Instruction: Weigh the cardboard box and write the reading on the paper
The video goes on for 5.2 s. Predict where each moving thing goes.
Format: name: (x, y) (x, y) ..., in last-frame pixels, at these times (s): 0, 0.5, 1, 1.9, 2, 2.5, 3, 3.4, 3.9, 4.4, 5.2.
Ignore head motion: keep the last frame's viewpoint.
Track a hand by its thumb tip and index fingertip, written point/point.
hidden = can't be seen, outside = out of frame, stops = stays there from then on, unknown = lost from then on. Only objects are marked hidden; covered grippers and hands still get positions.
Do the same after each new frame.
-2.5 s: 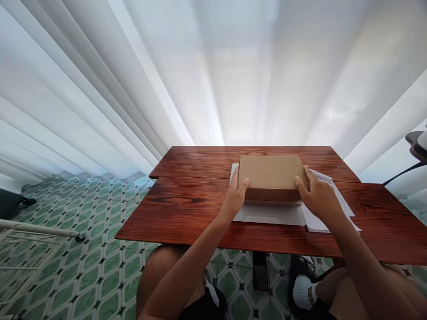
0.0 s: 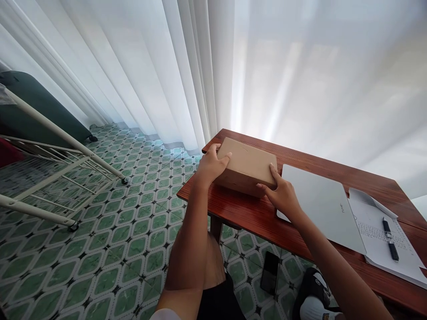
brown cardboard box: (246, 165) (243, 167) (242, 169) (243, 169) (249, 171) (235, 167) stops
black pen: (390, 239) (390, 239) (390, 239) (390, 239) (390, 239) (390, 239) (390, 239) (390, 239) (384, 237) (378, 236) (385, 229)
left hand: (230, 153)/(221, 146) (226, 157)/(217, 148) (222, 159)/(217, 153) (225, 158)/(223, 143) (238, 152)/(243, 136) (338, 227)/(352, 213) (339, 262)/(361, 255) (333, 259)/(363, 263) (385, 286)/(420, 301) (408, 306)/outside (403, 303)/(423, 303)

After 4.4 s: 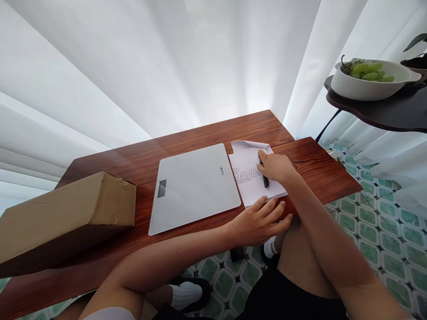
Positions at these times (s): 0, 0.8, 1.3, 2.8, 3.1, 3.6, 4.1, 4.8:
black pen: (264, 172) (258, 168) (275, 162) (270, 163) (271, 163) stops
left hand: (277, 226)/(290, 217) (275, 226)/(286, 213) (274, 224)/(280, 210) (275, 224)/(276, 214) stops
right hand: (260, 164)/(261, 159) (248, 161)/(252, 161) (247, 163)/(256, 169) (248, 166)/(256, 174) (248, 167)/(257, 174) (249, 167)/(258, 174) (249, 167)/(257, 174) (251, 164)/(258, 171)

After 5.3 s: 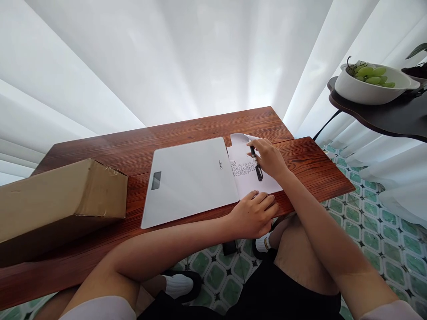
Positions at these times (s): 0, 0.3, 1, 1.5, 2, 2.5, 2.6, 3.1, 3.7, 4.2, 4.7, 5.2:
black pen: (256, 162) (253, 162) (246, 149) (256, 151) (260, 153) stops
left hand: (271, 219)/(275, 209) (272, 219)/(276, 207) (274, 219)/(273, 210) (264, 225)/(268, 215) (219, 225)/(223, 216) (150, 238)/(155, 227) (141, 239)/(146, 229) (94, 245)/(101, 229) outside outside outside outside
right hand: (251, 152)/(248, 148) (254, 150)/(241, 149) (254, 151)/(246, 152) (248, 149)/(245, 151) (243, 154)/(241, 157) (242, 156)/(242, 161) (242, 156)/(242, 161) (241, 157)/(239, 164) (145, 185)/(136, 186) (57, 205)/(96, 179) (66, 203)/(95, 183) (70, 202)/(92, 188)

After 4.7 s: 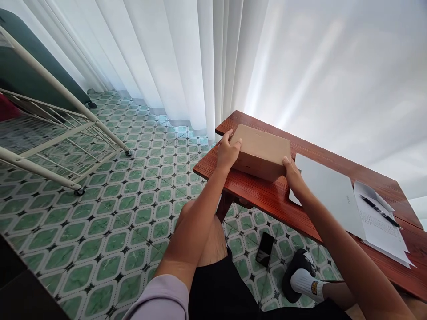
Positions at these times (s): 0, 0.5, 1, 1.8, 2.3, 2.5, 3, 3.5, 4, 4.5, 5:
brown cardboard box: (261, 152) (261, 152) (263, 149) (280, 143) (303, 148) (316, 151) (347, 166) (365, 180) (364, 184) (362, 185) (360, 186)
left hand: (240, 140)/(234, 130) (239, 140)/(234, 131) (240, 140)/(236, 129) (254, 138)/(249, 125) (270, 143)/(271, 130) (276, 147)/(280, 134) (307, 163)/(312, 150) (326, 167)/(333, 162) (328, 169)/(334, 164) (323, 170)/(332, 165) (320, 170)/(331, 165)
right hand: (286, 156)/(281, 152) (286, 157)/(279, 153) (287, 158)/(283, 151) (300, 161)/(301, 147) (313, 175)/(321, 159) (327, 179)/(333, 165) (361, 195)/(362, 182) (380, 209)/(377, 198) (382, 212)/(379, 201) (380, 211)/(377, 204) (381, 209)/(376, 205)

